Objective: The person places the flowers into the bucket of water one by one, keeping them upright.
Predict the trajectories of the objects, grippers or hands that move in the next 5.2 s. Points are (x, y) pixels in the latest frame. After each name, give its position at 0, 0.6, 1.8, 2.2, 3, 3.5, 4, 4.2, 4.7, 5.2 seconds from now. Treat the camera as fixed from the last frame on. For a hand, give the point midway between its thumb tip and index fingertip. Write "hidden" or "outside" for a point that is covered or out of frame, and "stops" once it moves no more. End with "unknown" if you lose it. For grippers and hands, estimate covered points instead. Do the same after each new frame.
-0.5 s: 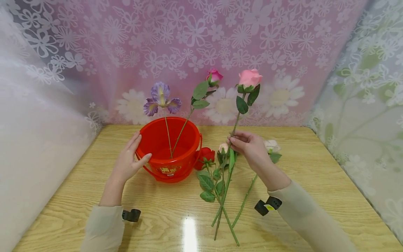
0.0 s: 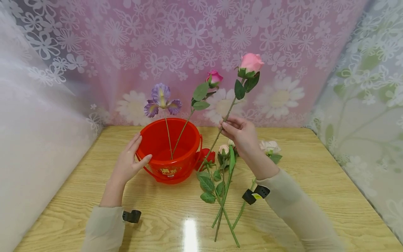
light pink rose: (234, 100) (226, 92) (195, 109) (188, 112) (183, 121) (184, 117) stops
right hand: (226, 121) (216, 110) (194, 129) (191, 135) (188, 137) (192, 136) (205, 142) (210, 145) (223, 150) (241, 156)

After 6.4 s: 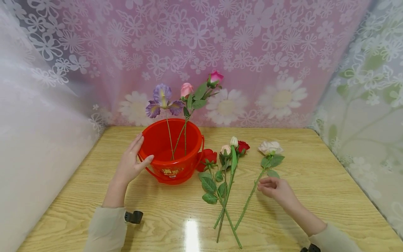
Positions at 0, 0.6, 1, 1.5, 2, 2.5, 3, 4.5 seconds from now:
large white rose: (258, 180) (258, 180) (258, 180) (258, 180) (258, 180) (257, 179) (258, 179) (261, 164)

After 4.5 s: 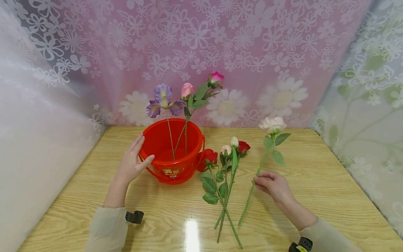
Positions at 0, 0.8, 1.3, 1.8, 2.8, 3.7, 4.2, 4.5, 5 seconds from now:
large white rose: (261, 165) (247, 154) (237, 141) (228, 128) (227, 83) (206, 90) (191, 100) (187, 105) (185, 109)
right hand: (259, 176) (246, 170) (236, 161) (228, 150) (220, 111) (199, 116) (191, 129) (190, 133) (189, 136)

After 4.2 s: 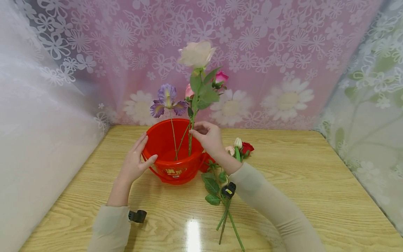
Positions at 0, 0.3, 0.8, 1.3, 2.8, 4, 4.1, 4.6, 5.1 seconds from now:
large white rose: (195, 101) (191, 105) (189, 109) (184, 112) (176, 118) stops
right hand: (195, 129) (193, 133) (192, 136) (189, 140) (209, 143) (235, 162) (237, 164) (241, 173) (243, 179)

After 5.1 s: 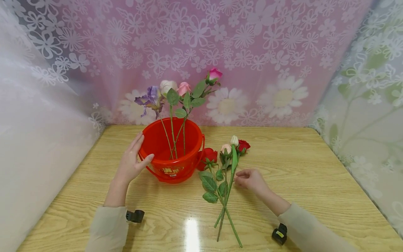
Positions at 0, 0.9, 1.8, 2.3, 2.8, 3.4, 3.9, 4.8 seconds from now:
white tulip: (232, 175) (232, 175) (233, 176) (236, 173) (239, 169) (243, 159) (242, 150) (237, 124)
right hand: (240, 177) (234, 179) (235, 179) (239, 177) (242, 172) (245, 165) (243, 157) (234, 133)

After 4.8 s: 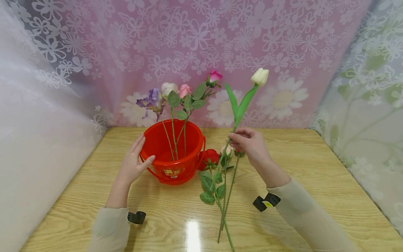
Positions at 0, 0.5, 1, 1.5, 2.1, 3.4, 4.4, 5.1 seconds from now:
white tulip: (236, 125) (238, 107) (239, 100) (225, 108) (209, 117) (192, 116) (191, 123) (191, 123)
right hand: (234, 134) (232, 116) (229, 110) (217, 118) (203, 128) (193, 134) (195, 135) (210, 145)

